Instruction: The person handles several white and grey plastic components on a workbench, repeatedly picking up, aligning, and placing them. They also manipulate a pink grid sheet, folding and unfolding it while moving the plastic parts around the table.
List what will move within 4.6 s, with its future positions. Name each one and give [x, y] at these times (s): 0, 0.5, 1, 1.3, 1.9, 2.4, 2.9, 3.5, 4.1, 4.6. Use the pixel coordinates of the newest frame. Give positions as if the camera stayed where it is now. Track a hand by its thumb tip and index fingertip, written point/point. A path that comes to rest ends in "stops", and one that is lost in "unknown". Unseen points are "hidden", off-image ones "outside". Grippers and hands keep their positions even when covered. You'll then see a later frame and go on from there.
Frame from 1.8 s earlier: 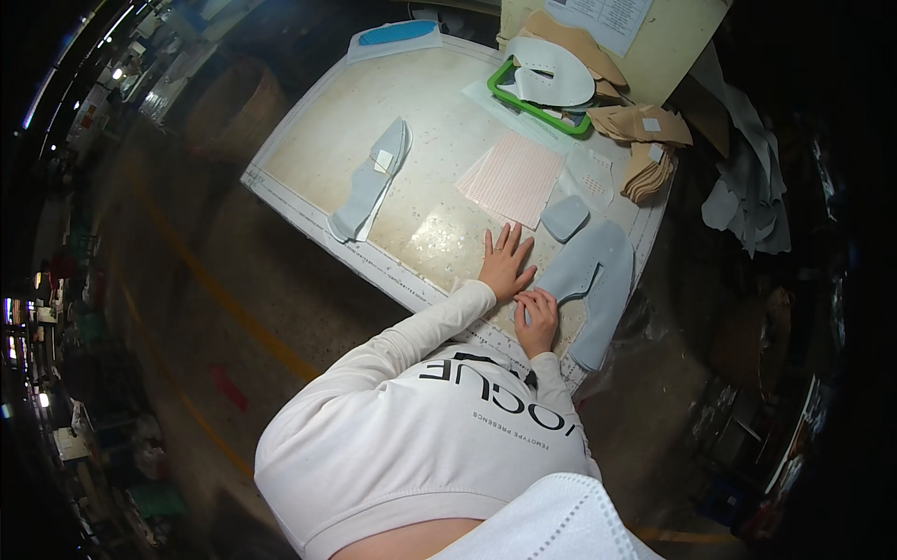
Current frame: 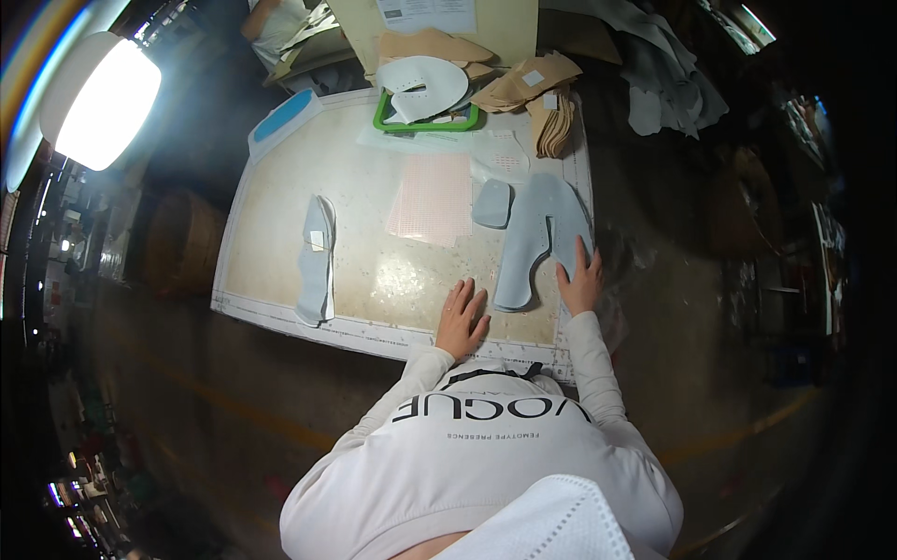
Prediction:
stack of narrow grey and white pieces with label: [317, 259] [317, 259] [317, 259] [317, 259] [283, 274] stops
white U-shaped shoe upper: hidden [303, 164] [303, 164] [303, 164] [303, 164] [306, 160] [302, 201] [319, 241] [332, 198] [449, 286]
white U-shaped shoe upper: hidden [301, 165] [301, 165] [301, 165] [301, 165] [305, 161] [302, 201] [319, 240] [332, 194] [448, 282]
left hand: [486, 319]/[484, 289] [488, 317]/[485, 290] [489, 315]/[486, 289] [441, 273]/[435, 256] [316, 259]/[301, 257] [360, 185]/[343, 176] [364, 261]/[344, 257] [307, 231]/[286, 250] [312, 189]/[321, 184] [424, 229]/[422, 224]
right hand: [560, 265]/[581, 236] [562, 264]/[581, 235] [565, 262]/[583, 233] [565, 262]/[583, 234] [564, 264]/[582, 235] [565, 264]/[583, 236] [565, 263]/[582, 235] [569, 263]/[586, 233] [525, 253]/[527, 233] [488, 229]/[469, 231]

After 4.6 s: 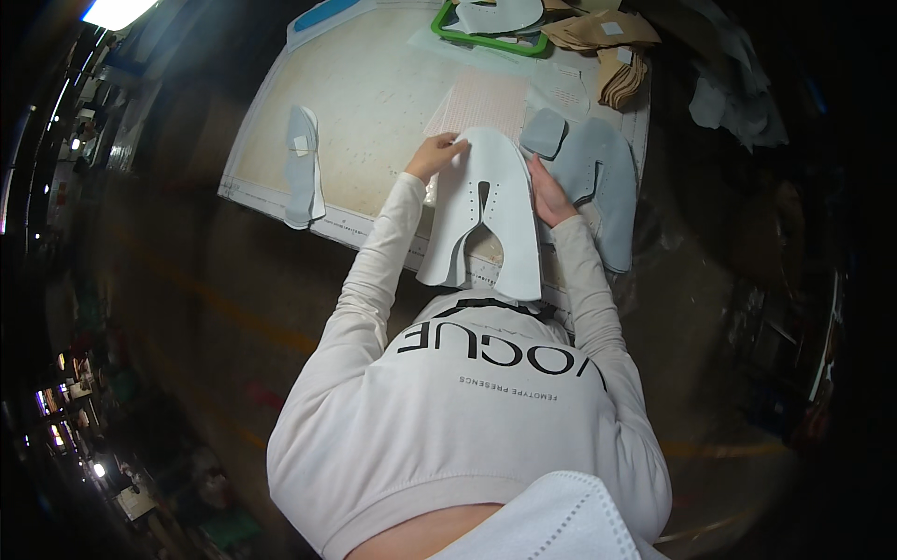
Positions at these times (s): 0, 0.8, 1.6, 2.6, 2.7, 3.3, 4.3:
white U-shaped shoe upper: [488, 200] [490, 192] [527, 183] [487, 204] stops
white U-shaped shoe upper: [481, 200] [436, 200] [451, 161] stops
left hand: [467, 140]/[464, 135] [398, 194]/[395, 186] [418, 172]/[425, 167] [450, 160]/[438, 157] [450, 160]/[438, 158] [451, 157]/[440, 156] [473, 147]/[454, 144]
right hand: [535, 157]/[512, 155] [510, 190]/[509, 167] [577, 202]/[576, 163] [529, 210]/[523, 200] stops

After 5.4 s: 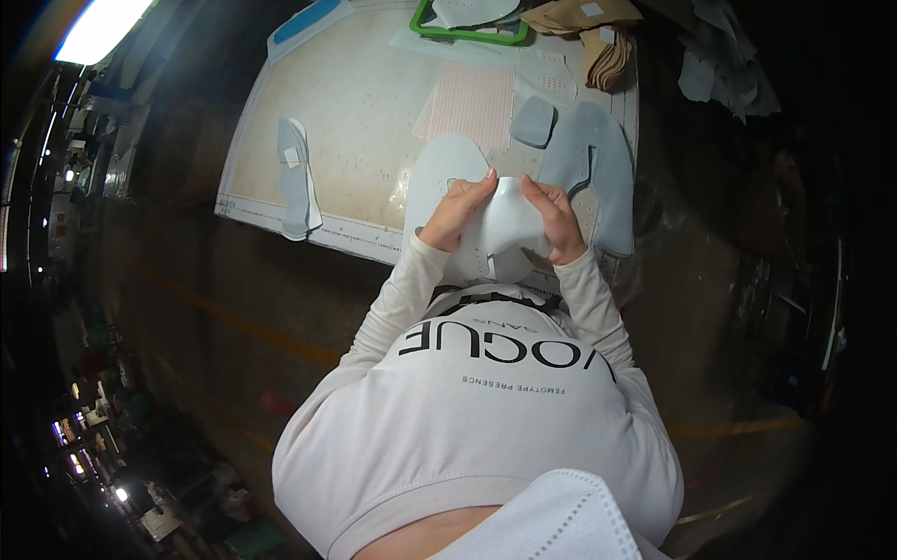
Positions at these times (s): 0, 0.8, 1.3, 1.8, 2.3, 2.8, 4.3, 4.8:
white U-shaped shoe upper: [506, 230] [502, 237] [490, 219] [489, 228] [484, 221] [474, 216] [493, 203] [473, 182]
left hand: [490, 171]/[506, 201] [504, 186]/[502, 213] [459, 159]/[482, 178] [462, 165]/[486, 186] [470, 178]/[480, 171] [430, 160]/[450, 159] [496, 139]/[484, 146] [452, 110]/[441, 132]
right hand: [524, 179]/[505, 194] [524, 179]/[521, 213] [520, 179]/[512, 206] [525, 180]/[513, 213] [510, 170]/[497, 190] [509, 177]/[493, 198] [494, 165]/[496, 158] [463, 171]/[469, 173]

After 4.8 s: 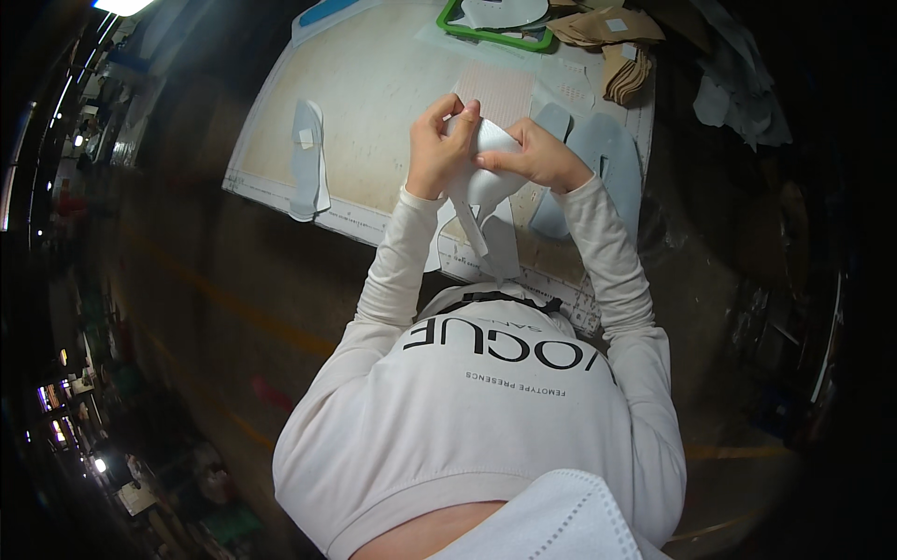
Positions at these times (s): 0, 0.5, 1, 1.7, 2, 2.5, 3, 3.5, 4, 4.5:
white U-shaped shoe upper: [488, 176] [477, 179] [472, 177] [493, 197] [507, 203] [508, 192] [518, 209] [534, 176] [553, 161] [576, 138]
left hand: [475, 105]/[462, 126] [439, 86]/[428, 109] [424, 90]/[417, 111] [483, 164]/[487, 158] [519, 172]/[523, 161] [516, 161]/[517, 153] [530, 186]/[527, 176] [529, 210]/[527, 206] [522, 243]/[522, 244] [493, 249]/[497, 248]
right hand: [480, 165]/[484, 167] [487, 206]/[484, 202] [514, 278]/[524, 281] [566, 198]/[552, 195] [524, 154]/[520, 138] [529, 153]/[523, 141] [526, 161]/[526, 161] [562, 101]/[569, 118] [595, 71]/[598, 83] [623, 59]/[620, 60]

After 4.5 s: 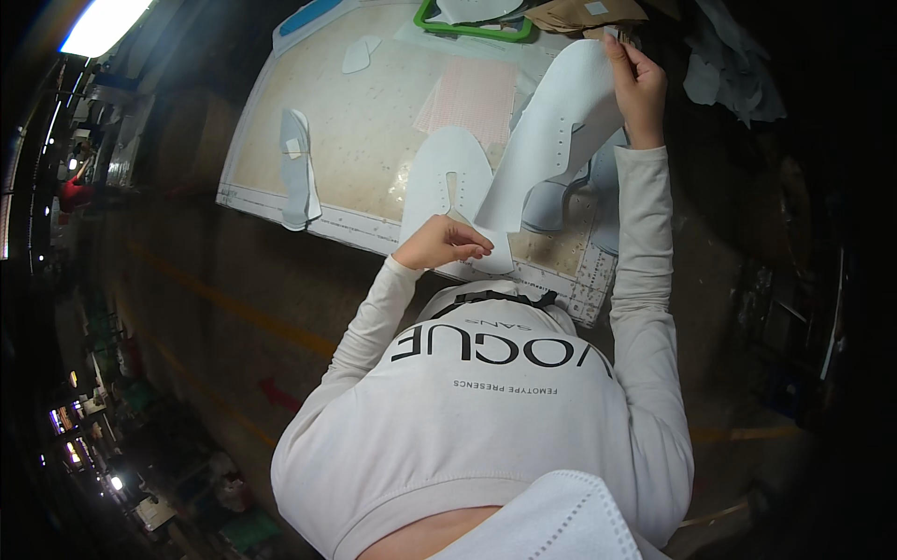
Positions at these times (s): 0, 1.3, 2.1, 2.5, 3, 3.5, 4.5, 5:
white U-shaped shoe upper: [558, 127] [487, 215] [491, 145] stops
white U-shaped shoe upper: [451, 182] [451, 182] [451, 182] [437, 159] [448, 150] [518, 213] [512, 224] [504, 210]
left hand: [483, 246]/[488, 244] [436, 152]/[435, 200] [429, 143]/[410, 128] [429, 125]/[417, 136] [408, 141]/[411, 165] [503, 170]/[511, 191] [492, 176]/[513, 198] [489, 170]/[494, 199]
right hand: [601, 42]/[598, 43] [532, 167]/[543, 204] [529, 163]/[531, 147] [533, 162]/[530, 151] [571, 159]/[558, 153] [542, 174]/[527, 172] [544, 170]/[531, 209] [516, 155]/[512, 178]

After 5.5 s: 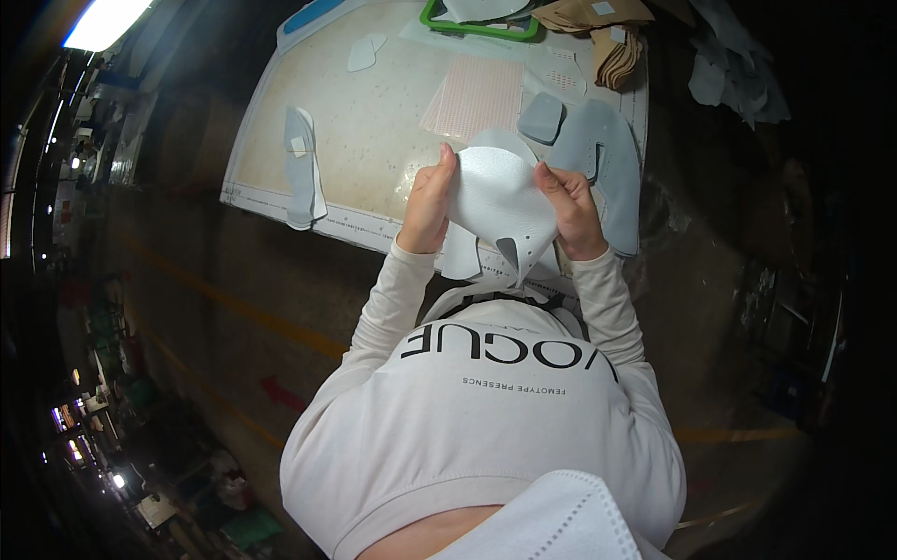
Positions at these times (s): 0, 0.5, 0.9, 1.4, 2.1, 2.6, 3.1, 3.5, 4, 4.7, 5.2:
white U-shaped shoe upper: [502, 207] [501, 199] [499, 206] [484, 164] [454, 179] [465, 171] [463, 191] [488, 189] [521, 152] [544, 138] [565, 108]
left hand: [441, 144]/[482, 162] [455, 140]/[471, 162] [514, 146]/[500, 156] [442, 89]/[443, 116] [381, 83]/[383, 107] [410, 99]/[407, 119] [460, 152]/[463, 145] [507, 160]/[499, 161] [525, 183]/[522, 176] [516, 238]/[520, 237] [453, 208]/[459, 203]
right hand: [539, 165]/[527, 200] [530, 170]/[532, 202] [510, 168]/[506, 163] [472, 172]/[472, 170] [485, 264]/[494, 263] [569, 295]/[559, 305] [501, 144]/[494, 130] [495, 129]/[503, 135] [540, 74]/[551, 100] [576, 29]/[586, 44] [569, 74]/[575, 68]

